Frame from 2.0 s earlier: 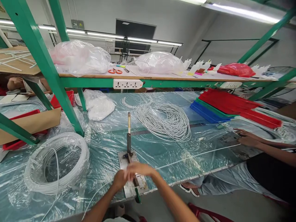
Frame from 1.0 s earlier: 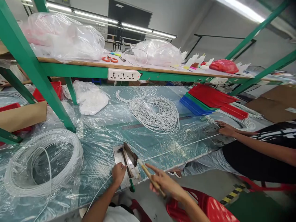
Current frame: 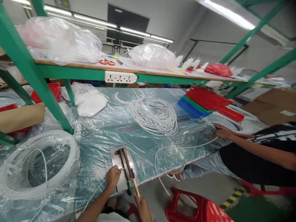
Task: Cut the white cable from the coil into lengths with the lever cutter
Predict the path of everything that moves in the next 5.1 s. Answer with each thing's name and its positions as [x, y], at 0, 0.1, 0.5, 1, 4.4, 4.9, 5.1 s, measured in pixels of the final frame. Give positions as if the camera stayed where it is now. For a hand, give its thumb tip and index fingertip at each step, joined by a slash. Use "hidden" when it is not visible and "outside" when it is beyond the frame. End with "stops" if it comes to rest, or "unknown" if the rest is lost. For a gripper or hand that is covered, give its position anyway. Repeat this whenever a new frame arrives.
lever cutter's wooden-handled blade arm: [135, 183] [137, 178] [131, 142] [121, 126] stops
white cable: [120, 170] [121, 165] [110, 165] [81, 160] hidden [121, 170] [121, 166]
left hand: [121, 166]/[120, 171] [121, 165]/[120, 170] [109, 166]/[109, 171] [83, 155]/[83, 158] unknown
right hand: [135, 190]/[134, 195] [136, 191]/[134, 193] [145, 132]/[135, 139] [113, 129]/[115, 122] unknown

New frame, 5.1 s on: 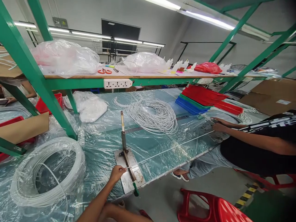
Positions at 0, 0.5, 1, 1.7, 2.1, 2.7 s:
lever cutter's wooden-handled blade arm: [123, 129] [123, 129] [132, 141] [143, 177] [143, 183] [127, 133]
white cable: [125, 169] [125, 169] [124, 169] [124, 169] [121, 169] [111, 167]
left hand: [126, 168]/[126, 173] [125, 169]/[123, 174] [124, 168]/[123, 172] [124, 168]/[123, 173] [123, 167]/[120, 172] [115, 166]/[112, 170]

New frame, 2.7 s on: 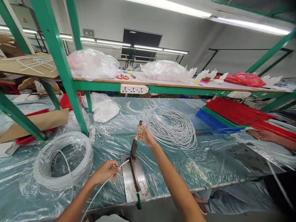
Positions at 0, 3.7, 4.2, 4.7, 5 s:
white cable: [118, 168] [92, 185] [104, 185] [125, 179] [130, 177]
right hand: [144, 125]/[137, 127] [95, 177]/[92, 184] [87, 181]/[86, 181] [127, 170]/[128, 170] [139, 124]/[136, 126]

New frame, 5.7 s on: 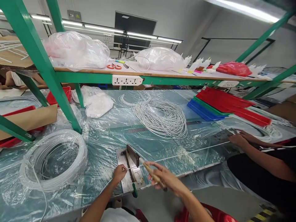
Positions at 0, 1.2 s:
lever cutter's wooden-handled blade arm: [145, 165] [143, 182]
right hand: [150, 167]/[146, 163] [142, 197]/[141, 195]

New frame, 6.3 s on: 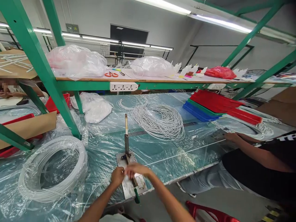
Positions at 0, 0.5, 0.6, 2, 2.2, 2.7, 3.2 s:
lever cutter's wooden-handled blade arm: [126, 132] [127, 132] [128, 132] [146, 188] [144, 165] [126, 132] [126, 132]
white cable: [123, 173] [126, 173] [126, 172] [125, 169] [118, 168] [98, 165] [121, 154]
left hand: [126, 171]/[125, 174] [125, 173]/[127, 175] [126, 171]/[126, 174] [128, 169]/[124, 172] [123, 169]/[120, 172] [105, 159]/[101, 164] [109, 137]/[108, 138]
right hand: [125, 167]/[127, 168] [129, 117]/[123, 122] [132, 118]/[125, 123] [148, 200]/[146, 192] [159, 166]/[147, 169] [127, 119]/[125, 120] [115, 215]/outside

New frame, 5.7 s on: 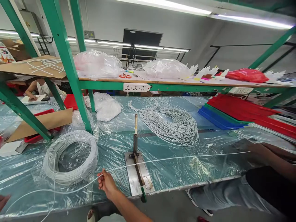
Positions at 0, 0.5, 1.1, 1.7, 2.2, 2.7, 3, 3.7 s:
lever cutter's wooden-handled blade arm: [136, 132] [136, 132] [136, 132] [144, 139] [153, 179] [152, 188] [154, 156] [137, 130]
white cable: [101, 176] [127, 172] [135, 166] [135, 166] [134, 166] [131, 165] [128, 159] [114, 147]
right hand: [103, 165]/[98, 175] [101, 172]/[101, 182] [139, 138]/[136, 142] [150, 127]/[143, 134] [155, 190]/[152, 189] [151, 199]/[149, 197] [165, 154]/[155, 159] [130, 144]/[129, 136]

